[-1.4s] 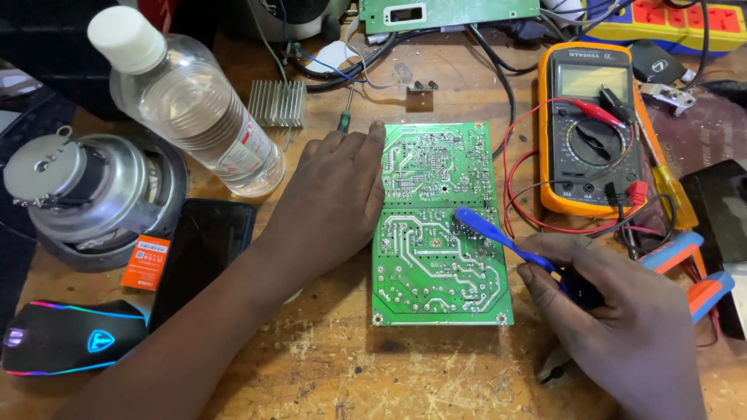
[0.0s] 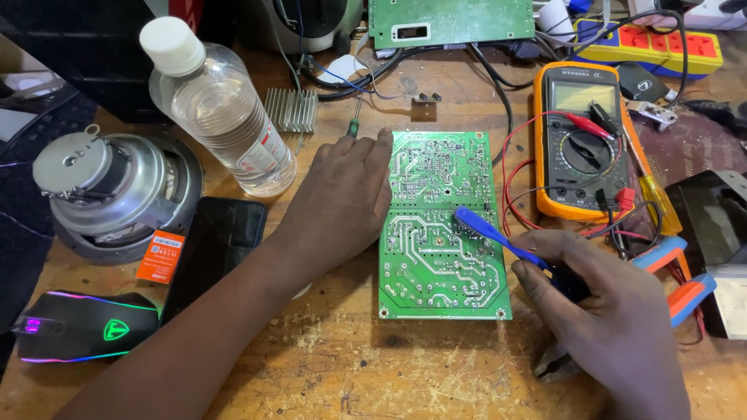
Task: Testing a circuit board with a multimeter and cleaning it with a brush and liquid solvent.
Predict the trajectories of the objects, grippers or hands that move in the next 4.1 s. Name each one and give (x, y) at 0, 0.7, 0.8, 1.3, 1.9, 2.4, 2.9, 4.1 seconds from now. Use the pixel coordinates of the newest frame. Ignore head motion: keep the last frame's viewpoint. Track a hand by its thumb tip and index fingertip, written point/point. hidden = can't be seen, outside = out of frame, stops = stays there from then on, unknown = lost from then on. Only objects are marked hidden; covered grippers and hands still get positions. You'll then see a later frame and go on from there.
blue toothbrush: (522, 253) (523, 252) (523, 252) (523, 254) (521, 256) (520, 254) (521, 255) (540, 238)
right hand: (522, 272)/(519, 244) (525, 272)/(521, 244) (525, 271)/(521, 245) (530, 275)/(526, 245) (527, 274)/(527, 245) (525, 275)/(520, 244) (524, 275)/(522, 246) (538, 252)/(537, 232)

